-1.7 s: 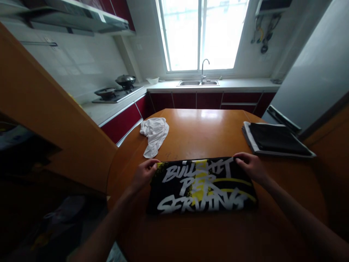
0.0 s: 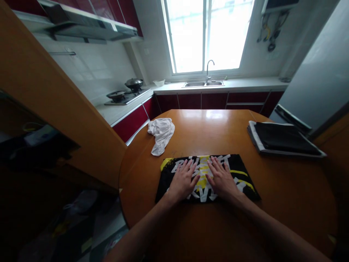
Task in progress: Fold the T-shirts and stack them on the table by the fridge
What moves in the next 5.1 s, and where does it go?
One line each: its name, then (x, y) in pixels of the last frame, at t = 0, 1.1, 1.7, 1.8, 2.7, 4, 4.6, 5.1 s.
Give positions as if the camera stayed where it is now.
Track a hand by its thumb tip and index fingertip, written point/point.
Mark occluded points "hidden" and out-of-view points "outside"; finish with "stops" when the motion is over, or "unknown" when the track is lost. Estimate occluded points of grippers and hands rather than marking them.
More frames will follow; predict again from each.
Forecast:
left hand: (199, 177)/(198, 164) (185, 164)/(181, 155) (165, 172)/(165, 163) (163, 174)/(164, 164) (155, 190)/(155, 195) (210, 169)/(206, 158) (207, 168)/(206, 158) (211, 170)/(209, 158)
right hand: (207, 174)/(207, 162) (215, 164)/(218, 154) unknown

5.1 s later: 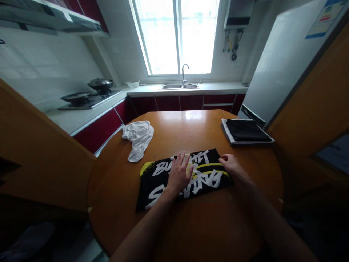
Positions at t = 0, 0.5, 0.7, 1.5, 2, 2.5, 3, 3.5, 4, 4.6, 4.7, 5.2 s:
black T-shirt with white and yellow print: (185, 177) (185, 177) (184, 178) (199, 177) (199, 177) (187, 179) (187, 178) (180, 178) stops
left hand: (192, 168)/(189, 156) (199, 176)/(196, 164) (199, 176)/(196, 164) (192, 172)/(192, 162) (189, 168)/(187, 158) (182, 158)/(185, 163) (184, 164)/(187, 154) (169, 168)/(171, 159) (165, 177)/(166, 163) (168, 187)/(174, 174) (167, 194)/(173, 180) (179, 169)/(178, 159)
right hand: (219, 159)/(220, 158) (218, 163)/(221, 166) (217, 165)/(220, 165) (232, 160)/(228, 153) (222, 155)/(220, 145) (179, 174)/(179, 159) (202, 187)/(203, 167) (208, 199)/(191, 182) (207, 199)/(189, 185) (206, 198)/(189, 187) (207, 198)/(189, 187) (206, 201)/(190, 187)

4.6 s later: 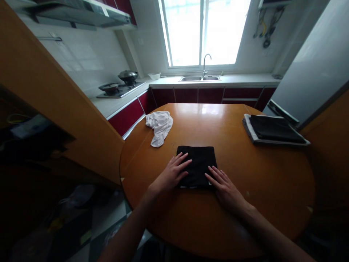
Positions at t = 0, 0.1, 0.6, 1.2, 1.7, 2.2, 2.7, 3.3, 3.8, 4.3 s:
black T-shirt with white and yellow print: (196, 167) (196, 167) (196, 167) (196, 167) (196, 167) (199, 166) (197, 168) (200, 184) stops
left hand: (186, 171)/(192, 161) (184, 178)/(191, 166) (196, 158)/(195, 148) (195, 160)/(195, 150) (195, 160)/(195, 150) (198, 169)/(199, 157) (206, 196)/(214, 184) (200, 191)/(203, 178) (204, 189)/(199, 172) (201, 187)/(201, 172)
right hand: (221, 188)/(205, 175) (222, 189)/(205, 175) (221, 191)/(206, 176) (202, 155)/(205, 146) (201, 171)/(204, 157) (212, 156)/(209, 147) (212, 157)/(209, 155) (220, 206)/(225, 218) (204, 163)/(205, 162) (203, 168)/(202, 168)

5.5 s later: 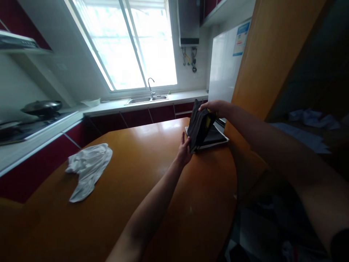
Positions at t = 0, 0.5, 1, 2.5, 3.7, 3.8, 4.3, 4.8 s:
black T-shirt with white and yellow print: (200, 127) (204, 128) (207, 131) (207, 135) stops
left hand: (189, 137)/(184, 132) (193, 130)/(188, 125) (200, 133)/(195, 126) (206, 132)/(203, 128) (145, 179)/(143, 171) (144, 179)/(143, 171) (117, 176)/(120, 171) (95, 185)/(90, 180)
right hand: (199, 110)/(201, 109) (210, 121)/(211, 121) (213, 124)/(213, 123) (209, 129)/(209, 126) (156, 173)/(159, 164) stops

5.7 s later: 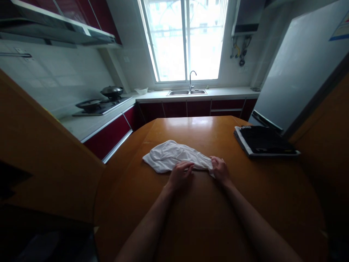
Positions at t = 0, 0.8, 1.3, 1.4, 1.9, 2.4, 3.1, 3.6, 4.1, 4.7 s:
white T-shirt: (177, 156) (181, 161) (186, 162) (186, 164) (177, 162) (181, 163) (178, 153) (178, 154) (177, 164) (200, 187)
left hand: (190, 166)/(194, 164) (161, 155)/(163, 154) (177, 161)/(181, 156) (175, 154)/(177, 153) (138, 148)/(138, 149) (167, 154)/(168, 152) (144, 154)/(142, 152) (170, 168)/(174, 168) (163, 167)/(166, 162) (171, 177)/(172, 176)
right hand: (212, 159)/(208, 158) (215, 160)/(213, 160) (199, 175)/(196, 172) (198, 174)/(196, 173) (202, 168)/(200, 165) (194, 180)/(191, 179) (218, 164)/(216, 158) (207, 168)/(203, 167) (193, 186)/(188, 185) (237, 180)/(234, 180)

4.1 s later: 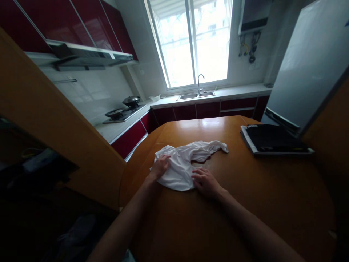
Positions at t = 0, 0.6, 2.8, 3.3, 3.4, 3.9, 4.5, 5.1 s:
white T-shirt: (183, 162) (204, 182) (200, 164) (200, 164) (200, 164) (197, 164) (200, 176) (201, 189)
left hand: (170, 163)/(174, 159) (177, 173)/(179, 172) unknown
right hand: (196, 180)/(192, 179) (239, 177)/(237, 177) (216, 120)/(217, 115) (228, 153)/(222, 148) (233, 161)/(227, 154) (248, 175)/(243, 166) (248, 207)/(241, 200) (252, 246)/(254, 253)

